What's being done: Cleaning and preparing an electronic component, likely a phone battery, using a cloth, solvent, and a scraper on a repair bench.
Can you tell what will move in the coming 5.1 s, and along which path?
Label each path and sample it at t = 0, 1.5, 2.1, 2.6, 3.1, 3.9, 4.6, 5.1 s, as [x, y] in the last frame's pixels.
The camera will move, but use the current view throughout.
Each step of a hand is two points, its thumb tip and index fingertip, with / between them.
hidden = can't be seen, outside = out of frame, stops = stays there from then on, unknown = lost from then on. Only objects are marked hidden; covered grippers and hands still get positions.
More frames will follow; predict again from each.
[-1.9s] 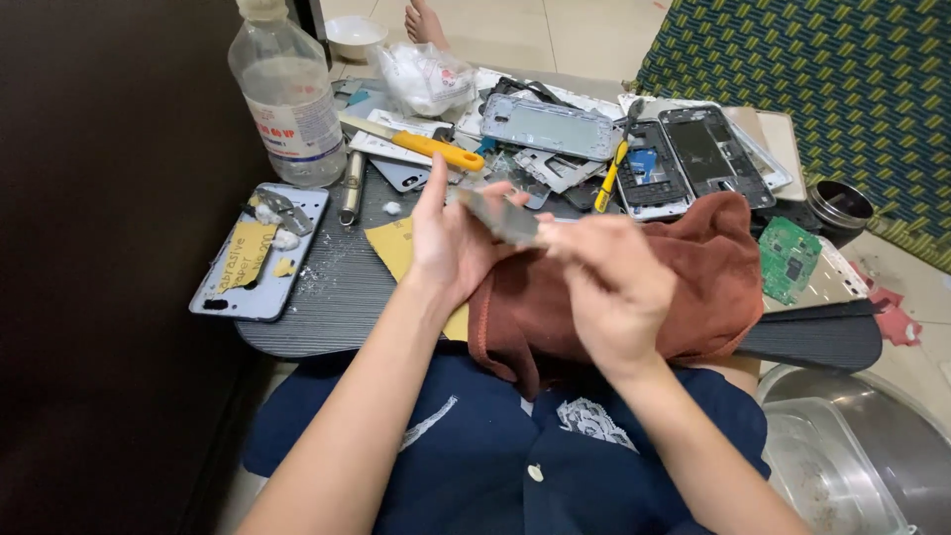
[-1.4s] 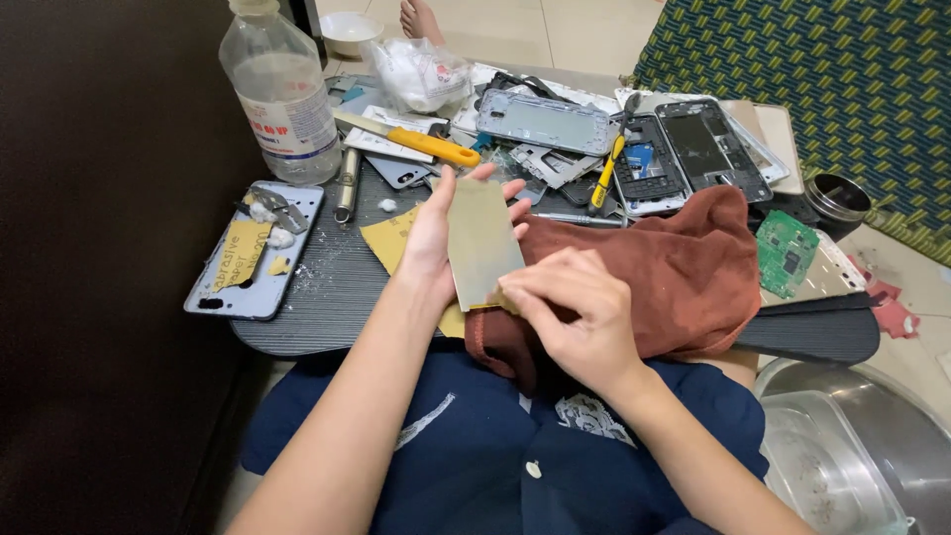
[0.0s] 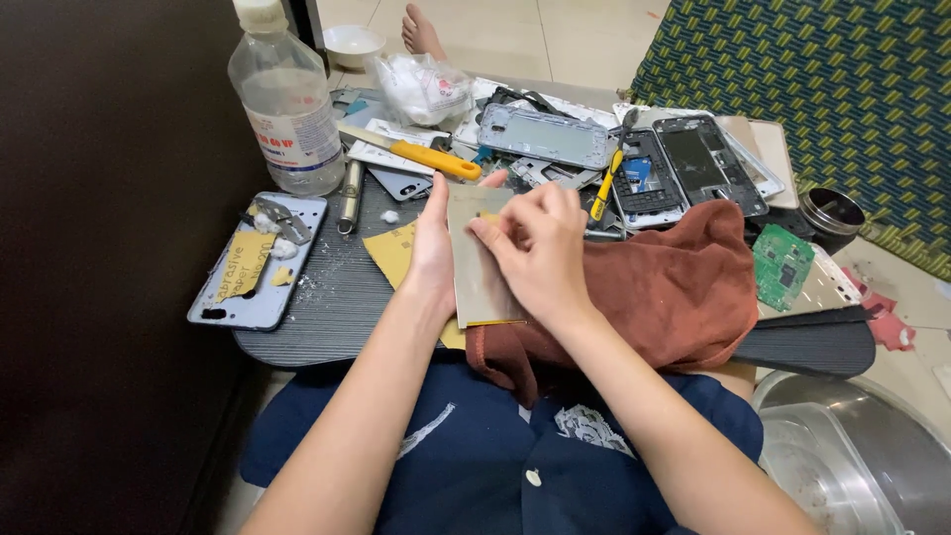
right hand: [470, 219]/[506, 239] [466, 228]/[501, 230] [468, 227]/[503, 251] [473, 225]/[505, 257] [471, 230]/[504, 260] [474, 226]/[506, 257] [475, 226]/[505, 258] [466, 229]/[521, 187]

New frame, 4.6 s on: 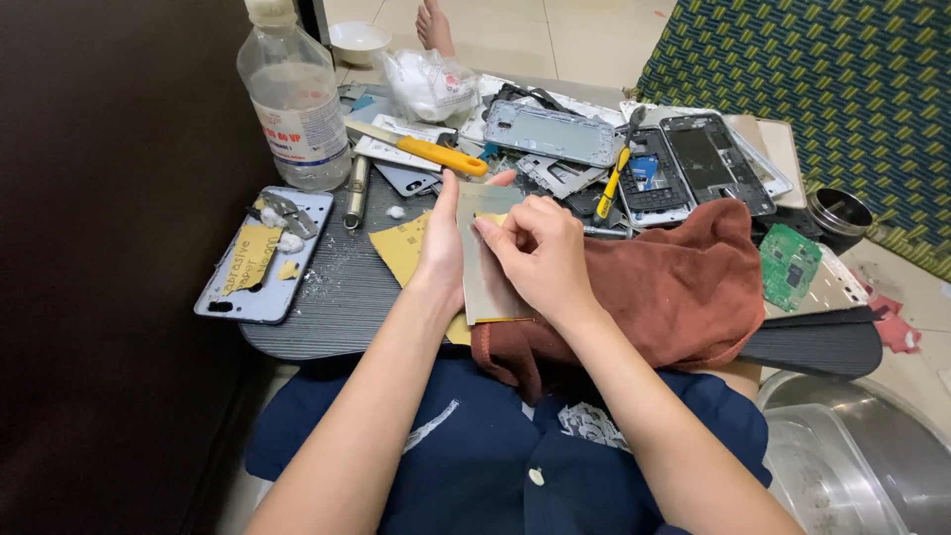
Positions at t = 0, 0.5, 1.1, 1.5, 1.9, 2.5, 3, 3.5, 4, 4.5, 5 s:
small yellow sandpaper scrap: [490, 220] [485, 220] [484, 226] [493, 223] [501, 219] [536, 213] [510, 211] [487, 222] [496, 217] stops
left hand: [445, 169]/[509, 169] [448, 163]/[517, 166] [441, 167]/[515, 168] [443, 172]/[501, 184] [442, 171]/[503, 188] [444, 176]/[500, 194] stops
right hand: [482, 222]/[511, 254] [472, 224]/[528, 183] [467, 234]/[512, 178] [476, 229]/[505, 186] [484, 221]/[502, 186] [520, 206]/[507, 190] [491, 211]/[514, 202] [476, 233]/[513, 205] stops

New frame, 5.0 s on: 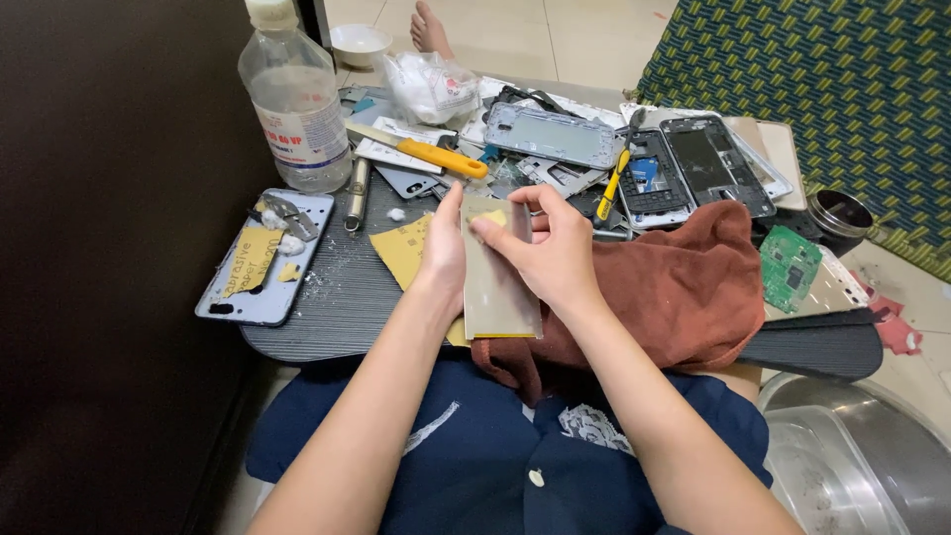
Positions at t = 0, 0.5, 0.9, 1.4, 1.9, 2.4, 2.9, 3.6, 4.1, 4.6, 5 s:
small yellow sandpaper scrap: [493, 218] [499, 214] [499, 215] [510, 213] [522, 213] [514, 215] [521, 218] [519, 218] [528, 213] [488, 237] [493, 250]
right hand: [480, 230]/[511, 205] [484, 223]/[509, 204] [482, 224]/[510, 205] [491, 218]/[511, 204] [503, 212]/[513, 202] [496, 215]/[511, 202] [502, 216]/[510, 202] [500, 215]/[510, 202] [510, 211]/[511, 202] [476, 247]/[502, 199] [479, 265]/[504, 198]

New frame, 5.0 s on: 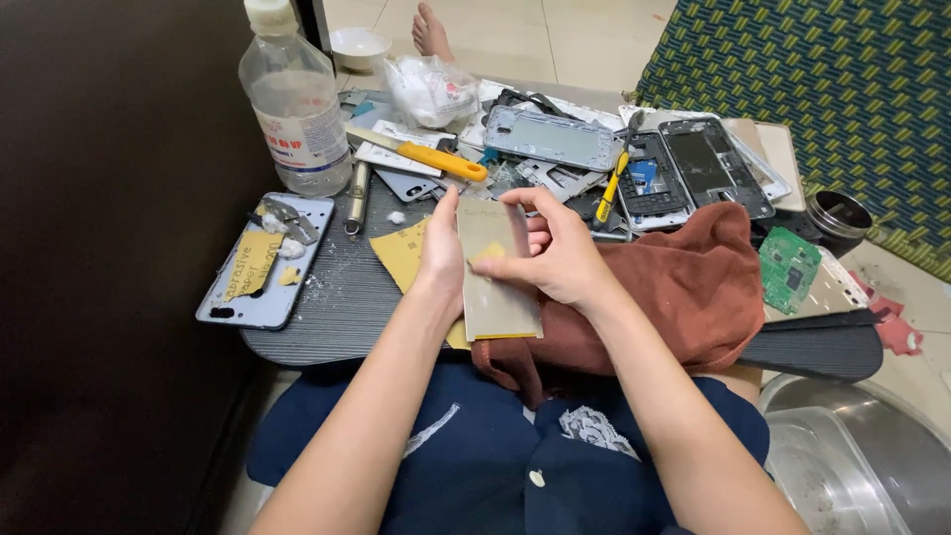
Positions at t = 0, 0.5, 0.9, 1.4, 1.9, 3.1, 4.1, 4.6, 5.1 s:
small yellow sandpaper scrap: [490, 253] [493, 254] [497, 250] [504, 242] [516, 233] [505, 238] [514, 234] [513, 235] [496, 240]
left hand: [444, 183]/[489, 198] [445, 182]/[495, 197] [456, 181]/[516, 198] [453, 179]/[508, 198] [450, 181]/[498, 196] [453, 179]/[508, 197] [448, 184]/[498, 199] [449, 182]/[499, 199] [453, 179]/[508, 199]
right hand: [477, 268]/[501, 201] [478, 270]/[499, 201] [479, 265]/[500, 203] [488, 252]/[501, 201] [499, 240]/[504, 202] [488, 247]/[500, 202] [495, 241]/[503, 203] [498, 242]/[505, 203] [483, 251]/[502, 204]

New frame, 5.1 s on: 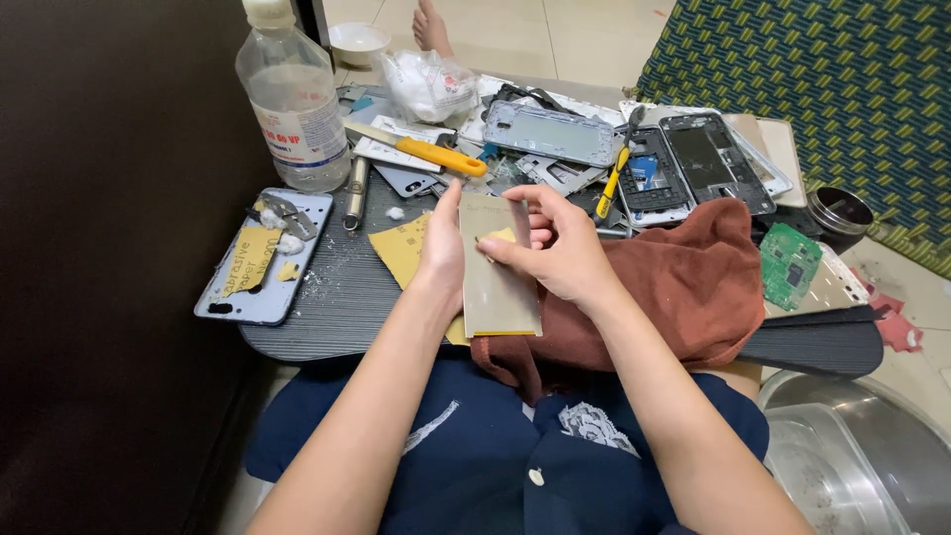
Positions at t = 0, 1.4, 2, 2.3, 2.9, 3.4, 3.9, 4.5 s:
small yellow sandpaper scrap: [499, 236] [519, 221] [517, 221] [528, 219] [505, 196] [492, 188] [482, 204] [521, 215]
right hand: [487, 247]/[505, 200] [501, 225]/[508, 203] [500, 222]/[507, 201] [504, 219]/[508, 202] [486, 199]/[505, 192] [475, 192]/[499, 193] [469, 215]/[493, 203] [502, 212]/[503, 206]

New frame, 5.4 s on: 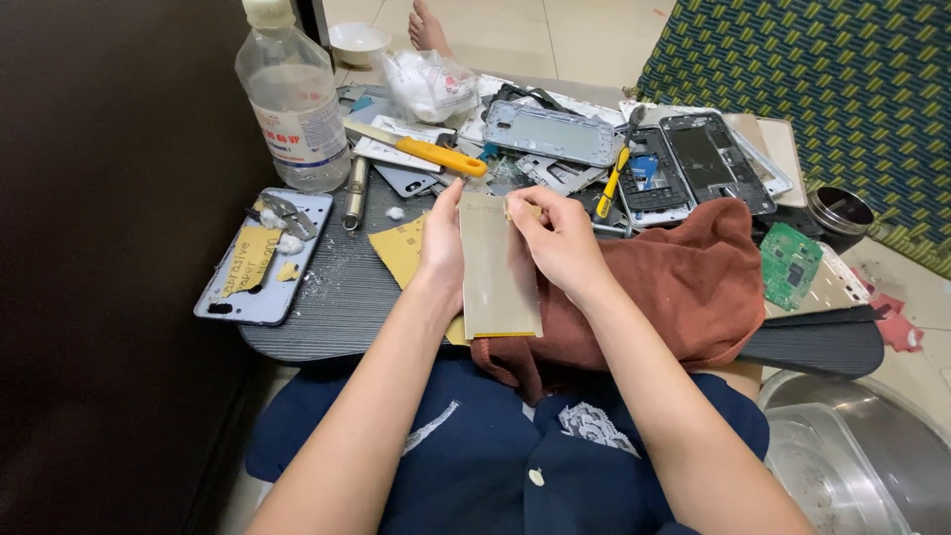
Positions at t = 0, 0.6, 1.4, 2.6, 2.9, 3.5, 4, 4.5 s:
small yellow sandpaper scrap: [530, 211] [500, 217] [523, 214] [504, 219] [504, 220] [500, 223] [488, 238] [489, 237]
right hand: [513, 203]/[501, 204] [482, 222]/[499, 203] [505, 206]/[503, 205] [483, 222]/[504, 201] [483, 224]/[504, 201] [480, 230]/[499, 203] [471, 250]/[497, 204] [475, 251]/[501, 205]

